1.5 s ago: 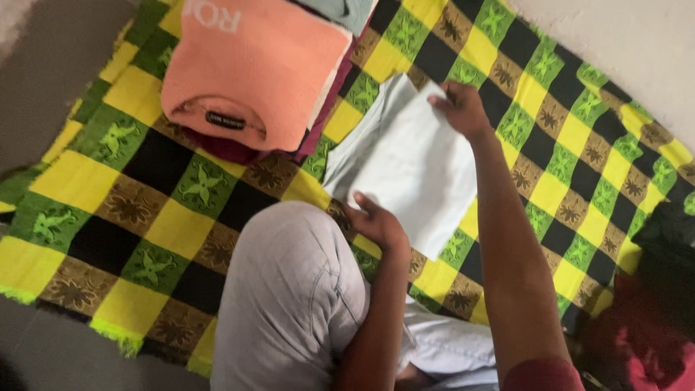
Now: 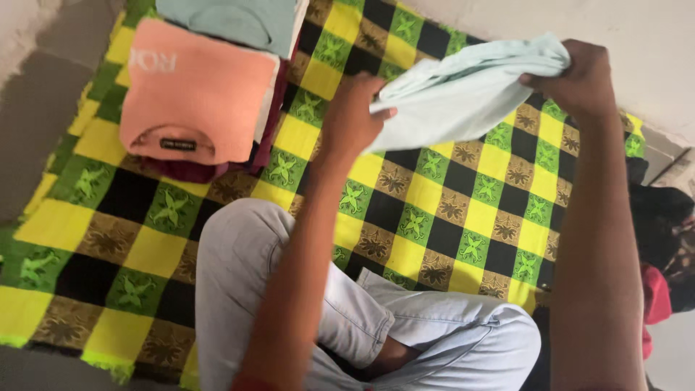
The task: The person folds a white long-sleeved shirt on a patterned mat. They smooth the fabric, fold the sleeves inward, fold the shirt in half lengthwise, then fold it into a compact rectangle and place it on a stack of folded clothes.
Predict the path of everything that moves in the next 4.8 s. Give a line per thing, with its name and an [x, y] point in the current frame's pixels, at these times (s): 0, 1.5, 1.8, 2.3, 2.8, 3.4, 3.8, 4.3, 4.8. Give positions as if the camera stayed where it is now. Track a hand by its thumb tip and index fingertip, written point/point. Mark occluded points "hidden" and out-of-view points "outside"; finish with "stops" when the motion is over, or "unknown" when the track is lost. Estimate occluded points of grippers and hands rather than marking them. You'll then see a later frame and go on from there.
white long-sleeved shirt: [467, 96] [399, 175] [401, 175] [405, 170] [404, 170] [404, 168] [405, 170] [414, 176] [412, 175]
left hand: [397, 108]/[386, 89] [353, 146]/[346, 144] [358, 142]/[350, 147] [361, 162]/[345, 158] [350, 178]/[337, 176] [335, 190]/[322, 189] [330, 182]/[326, 188] [370, 214]/[371, 203] [366, 215]/[365, 208]
right hand: [522, 79]/[539, 68] [463, 197]/[466, 195] [448, 194]/[455, 194] [446, 198]/[451, 208] [447, 219]/[451, 223] [445, 220]/[450, 227] [440, 229]/[448, 232] [427, 230]/[433, 222] [458, 188]/[462, 186]

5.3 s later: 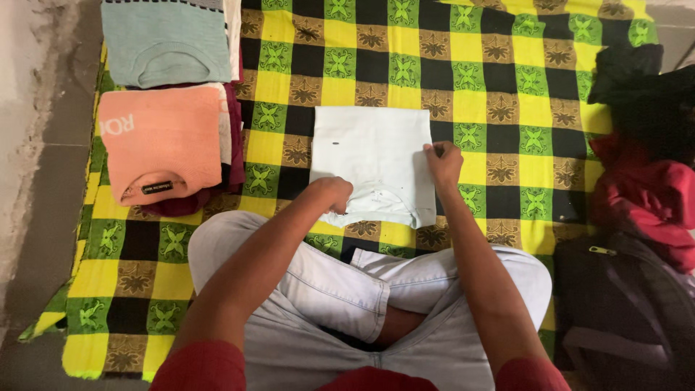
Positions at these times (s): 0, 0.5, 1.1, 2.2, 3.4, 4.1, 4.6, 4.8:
white long-sleeved shirt: [372, 165] [373, 166] [372, 165] [372, 167] [377, 173] [384, 178] [220, 110] [142, 104]
left hand: [334, 211]/[332, 209] [336, 213]/[334, 208] [333, 211]/[331, 209] [344, 203]/[334, 201] [332, 193]/[307, 154] [326, 164]/[326, 166] [107, 113]/[114, 91] [26, 119]/[12, 79]
right hand: [425, 146]/[432, 148] [423, 148]/[430, 153] [423, 150]/[428, 138] [489, 169]/[510, 150] [422, 198]/[439, 178] [431, 193]/[428, 182] [286, 121]/[281, 96] [221, 133]/[210, 101]

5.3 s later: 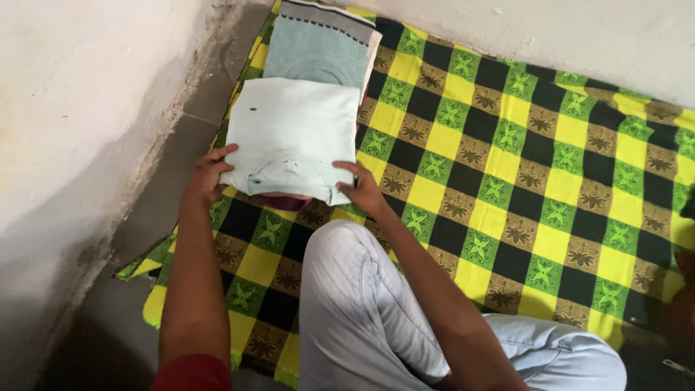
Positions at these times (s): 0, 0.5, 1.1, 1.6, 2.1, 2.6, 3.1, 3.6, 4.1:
red garment: outside outside outside outside outside outside outside outside [648, 257]
left hand: [232, 166]/[237, 147] [242, 122]/[206, 104] [323, 154]/[293, 111] [415, 198]/[397, 173] [430, 220]/[418, 206] [433, 221]/[422, 206] [431, 222]/[420, 209] [434, 220]/[423, 206] [458, 225]/[457, 200]
right hand: [337, 186]/[334, 165] [386, 221]/[384, 211] [513, 235]/[512, 231] [524, 241]/[529, 234] [689, 290]/outside [694, 288]/outside outside [657, 246]/[664, 235] [510, 243]/[496, 233]

